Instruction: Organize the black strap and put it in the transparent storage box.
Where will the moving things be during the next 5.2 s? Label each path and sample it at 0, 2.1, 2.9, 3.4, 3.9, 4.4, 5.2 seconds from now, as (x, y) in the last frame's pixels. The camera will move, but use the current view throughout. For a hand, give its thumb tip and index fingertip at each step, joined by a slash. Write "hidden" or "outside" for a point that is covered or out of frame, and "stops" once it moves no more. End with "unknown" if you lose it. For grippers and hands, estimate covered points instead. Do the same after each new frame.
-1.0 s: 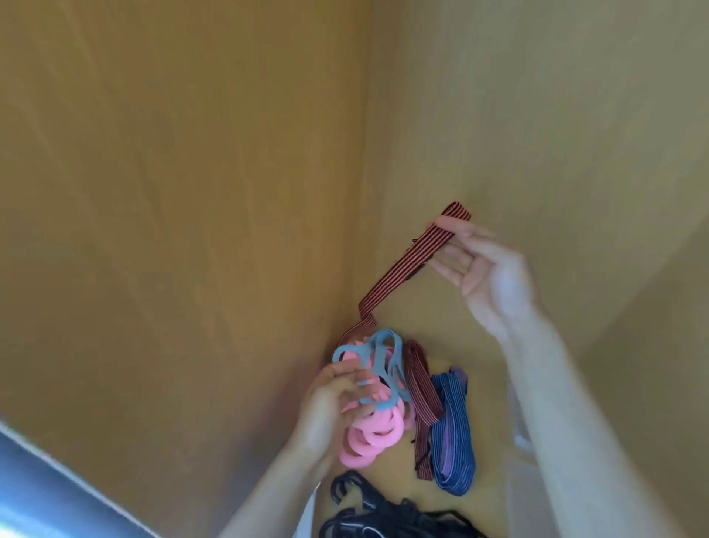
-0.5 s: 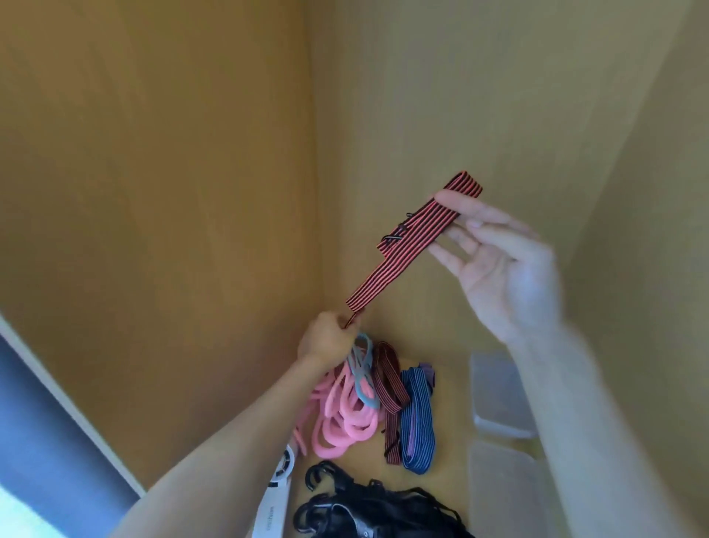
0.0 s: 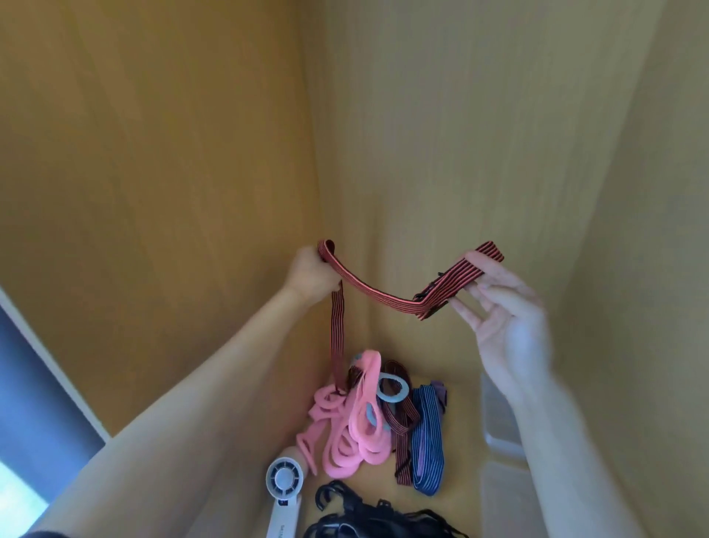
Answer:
red and black striped strap: (371, 292) (377, 283) (429, 316) (421, 374) (414, 372) (416, 384) (414, 391)
pile of black hooked straps: (377, 519) (377, 519) (377, 519) (377, 519) (377, 519) (377, 519) outside
left hand: (334, 268)/(338, 274) (305, 149)/(322, 120) (411, 377)/(400, 342) (443, 365)/(455, 369) (423, 356)/(433, 363) (415, 376)/(413, 376) outside/(389, 496)
right hand: (469, 287)/(469, 269) (409, 364)/(395, 339) (443, 326)/(429, 315) (441, 337)/(438, 332) (426, 361)/(429, 358) (413, 410)/(412, 394) outside/(406, 492)

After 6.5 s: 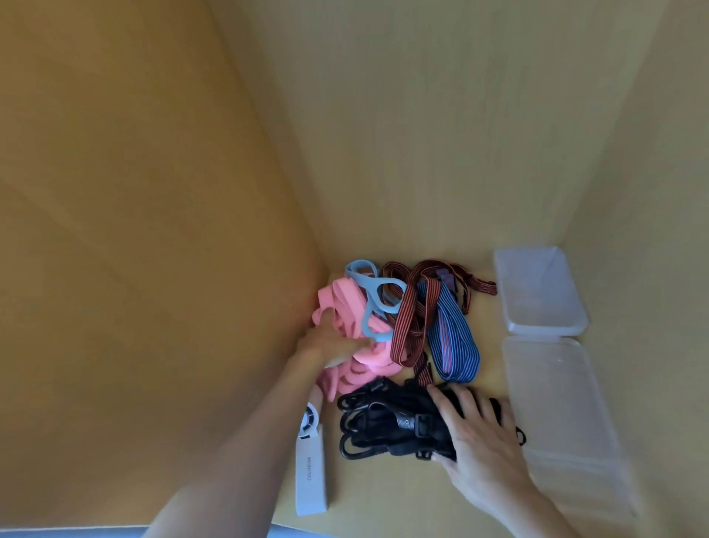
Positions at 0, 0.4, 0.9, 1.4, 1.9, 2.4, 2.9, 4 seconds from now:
bunch of pink and light blue rubber bands: (352, 333) (359, 320) (361, 292) (359, 304) stops
pile of black hooked straps: (415, 422) (414, 422) (414, 416) (401, 391) (410, 384) (417, 401) (409, 406) (397, 411)
transparent storage box: (539, 291) (539, 291) (539, 291) (539, 291) (539, 291) (539, 291) (539, 291) (542, 276)
left hand: (379, 344)/(339, 318) (374, 337)/(345, 280) (365, 308)/(337, 267) (361, 339)/(350, 290) (418, 412)/(402, 352) (428, 431)/(414, 365) (422, 447)/(412, 375) (407, 467)/(411, 394)
right hand: (427, 462)/(431, 392) (432, 495)/(437, 410) (427, 478)/(434, 401) (409, 414)/(414, 357) (415, 407)/(415, 345) (427, 428)/(448, 366) (473, 403)/(487, 374) (556, 326)/(548, 326)

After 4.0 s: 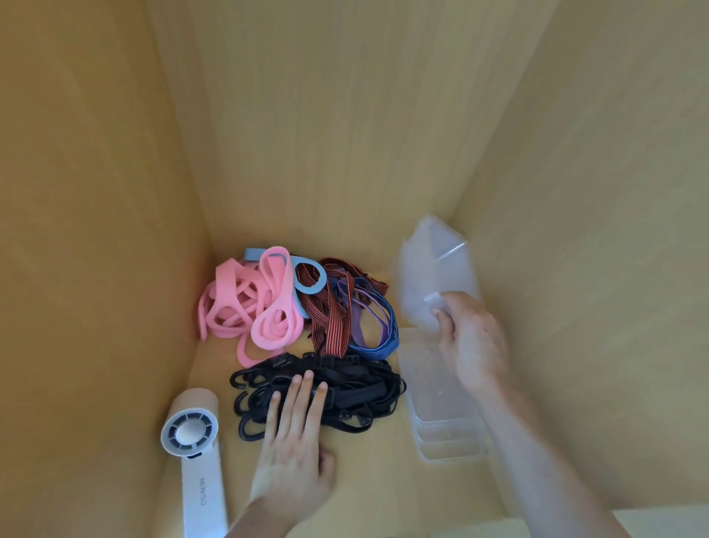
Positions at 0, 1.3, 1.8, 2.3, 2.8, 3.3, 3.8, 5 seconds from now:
transparent storage box: (438, 270) (370, 466) (352, 482) (349, 482) (337, 489) stops
black strap with hooks: hidden hidden hidden hidden (312, 389) (302, 371) (340, 360) (410, 238)
left hand: (318, 459)/(321, 385) outside outside/(279, 444) outside/(293, 418) (322, 535)/(273, 422) (231, 501)/(239, 455) (269, 441)/(288, 426) (288, 327)/(284, 335)
right hand: (446, 310)/(440, 310) (289, 504)/(302, 517) (397, 463)/(396, 414) (403, 484)/(400, 467) (318, 398)/(329, 385) (292, 376)/(303, 366) (356, 282)/(361, 280) outside

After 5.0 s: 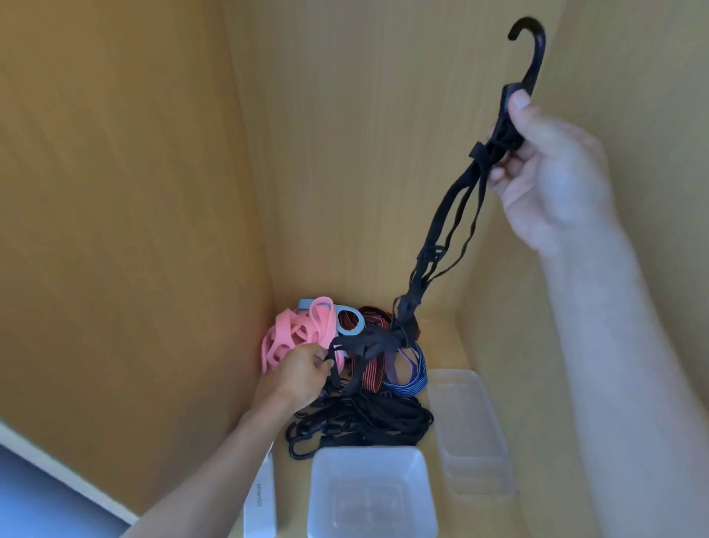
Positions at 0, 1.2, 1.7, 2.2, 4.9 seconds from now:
black strap with hooks: (419, 283) (410, 247) (352, 141) (291, 59) outside
left hand: (332, 360)/(328, 366) (471, 157)/(440, 133) outside outside outside
right hand: (504, 105)/(508, 122) outside outside outside outside

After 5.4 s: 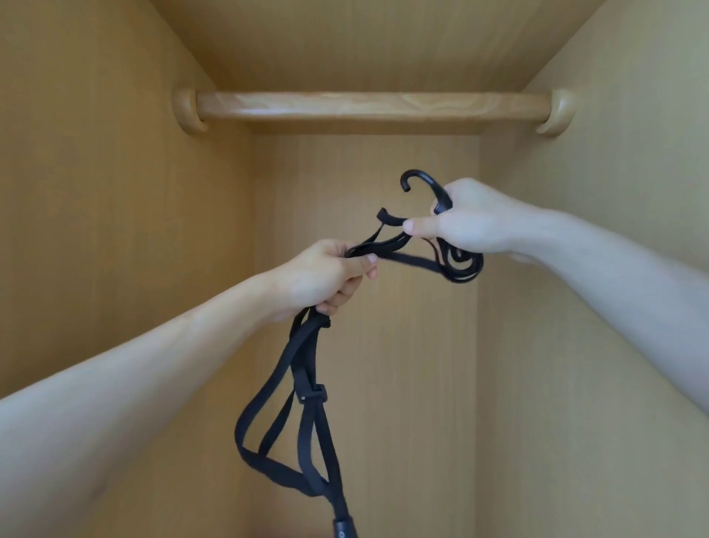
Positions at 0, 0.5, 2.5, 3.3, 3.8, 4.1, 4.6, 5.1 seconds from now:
black strap with hooks: (310, 327) (343, 328) (503, 392) (445, 528) outside outside outside (416, 491)
left hand: (375, 259)/(368, 278) (380, 279)/(370, 280) (300, 453)/(295, 453) (413, 401)/(414, 408) (366, 380)/(386, 375) (382, 381)/(395, 350) (410, 394)/(401, 389) (405, 354)/(416, 358)
right hand: (405, 222)/(433, 230) (380, 208)/(411, 231) (561, 139)/(614, 165) (413, 415)/(415, 394) (442, 432)/(438, 413) (434, 441)/(434, 428) (446, 396)/(426, 394) (408, 358)/(409, 357)

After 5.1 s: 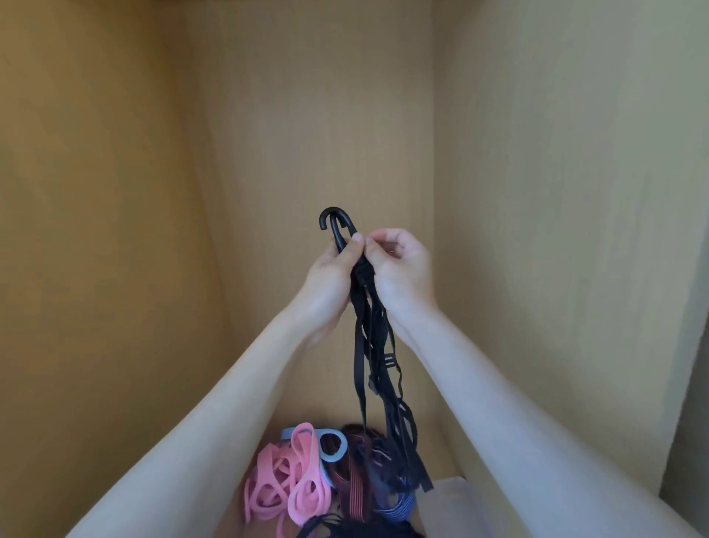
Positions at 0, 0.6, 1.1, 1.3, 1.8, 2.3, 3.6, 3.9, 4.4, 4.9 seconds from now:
black strap with hooks: (379, 349) (378, 345) (390, 332) (385, 310) (381, 344) (375, 327) (334, 341) (336, 343) (331, 374) (336, 403)
left hand: (361, 238)/(373, 244) (337, 243)/(340, 256) (311, 293)/(328, 301) (315, 327)/(337, 354) (368, 358)/(373, 312) (367, 337)/(372, 337) (325, 322)/(316, 309) (322, 318)/(325, 303) (315, 380)/(303, 344) (323, 416)/(327, 419)
right hand: (365, 242)/(365, 241) (355, 354)/(367, 360) (376, 329)/(382, 347) (368, 307)/(377, 320) (346, 335)/(350, 340) (375, 340)/(377, 344) (326, 395)/(337, 386) (332, 393)/(339, 389) (367, 398)/(366, 396) (352, 412)/(359, 409)

